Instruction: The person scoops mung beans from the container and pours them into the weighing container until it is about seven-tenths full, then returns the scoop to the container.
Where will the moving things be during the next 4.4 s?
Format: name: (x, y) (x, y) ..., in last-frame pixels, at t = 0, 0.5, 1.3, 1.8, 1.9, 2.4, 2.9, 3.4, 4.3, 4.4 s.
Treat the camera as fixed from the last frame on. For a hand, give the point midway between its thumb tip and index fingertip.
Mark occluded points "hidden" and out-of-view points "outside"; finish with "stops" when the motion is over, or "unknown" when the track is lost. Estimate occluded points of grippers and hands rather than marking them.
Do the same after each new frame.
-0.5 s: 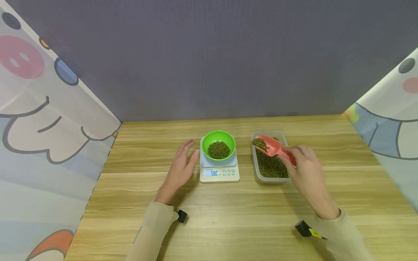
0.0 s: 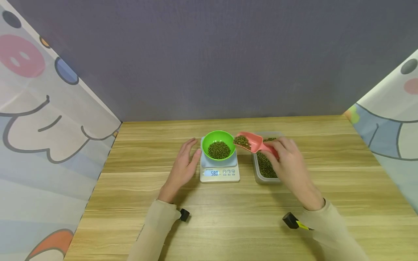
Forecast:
red plastic scoop: (254, 143) (246, 143) (244, 142) (245, 143) (245, 143) (253, 145) (264, 149) (273, 154) (282, 160) (282, 160)
right hand: (266, 150) (256, 146) (253, 143) (255, 145) (255, 145) (264, 149) (276, 153) (285, 159) (296, 167) (296, 168)

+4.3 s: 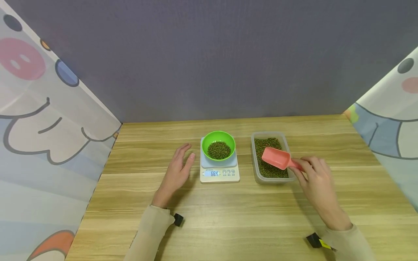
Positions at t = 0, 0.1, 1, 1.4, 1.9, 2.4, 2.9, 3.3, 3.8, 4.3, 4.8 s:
red plastic scoop: (281, 159) (281, 160) (284, 168) (279, 166) (276, 163) (274, 158) (274, 156) (274, 156) (277, 155) stops
right hand: (295, 166) (295, 168) (297, 176) (291, 174) (287, 169) (286, 163) (285, 162) (287, 164) (290, 164) stops

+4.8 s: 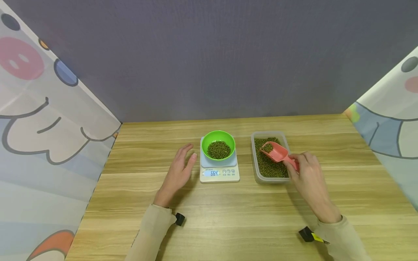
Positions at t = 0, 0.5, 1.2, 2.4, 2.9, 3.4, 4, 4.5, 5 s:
red plastic scoop: (279, 153) (276, 148) (260, 143) (243, 142) (243, 142) (249, 145) (264, 150) (276, 155) (281, 157)
right hand: (292, 163) (289, 158) (272, 152) (250, 146) (252, 146) (259, 150) (276, 156) (289, 162) (295, 164)

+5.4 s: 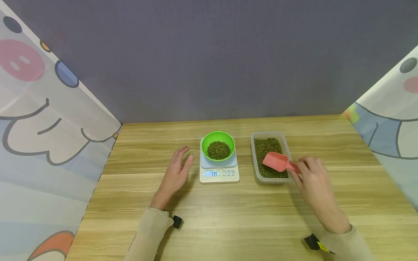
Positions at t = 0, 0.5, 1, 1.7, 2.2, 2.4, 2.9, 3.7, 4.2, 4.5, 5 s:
red plastic scoop: (281, 162) (282, 168) (276, 164) (274, 159) (273, 158) (273, 157) (274, 157) (278, 156) stops
right hand: (294, 169) (294, 174) (286, 170) (282, 166) (281, 164) (282, 164) (285, 165) (291, 164) stops

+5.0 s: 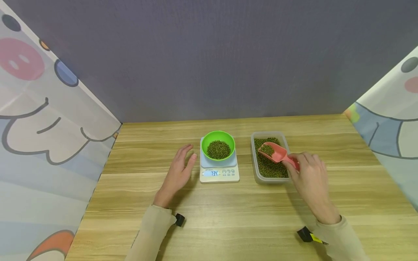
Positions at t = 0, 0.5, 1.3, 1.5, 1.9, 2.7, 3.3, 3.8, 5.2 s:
red plastic scoop: (278, 154) (274, 147) (241, 139) (240, 139) (240, 139) (263, 146) (277, 152) (278, 158) (270, 155)
right hand: (291, 162) (286, 156) (251, 143) (248, 142) (249, 143) (275, 152) (292, 159) (291, 165) (278, 160)

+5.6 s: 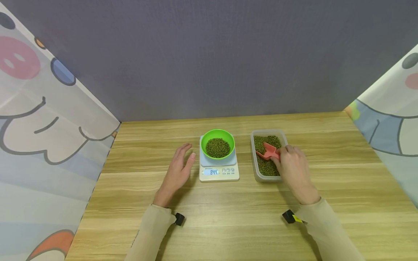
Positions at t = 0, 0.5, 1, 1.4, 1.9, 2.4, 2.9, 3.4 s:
red plastic scoop: (270, 152) (269, 151) (270, 151) (272, 151) (275, 151) (277, 150) (278, 146) (265, 141)
right hand: (277, 158) (277, 157) (278, 159) (281, 160) (285, 160) (287, 160) (288, 156) (276, 148)

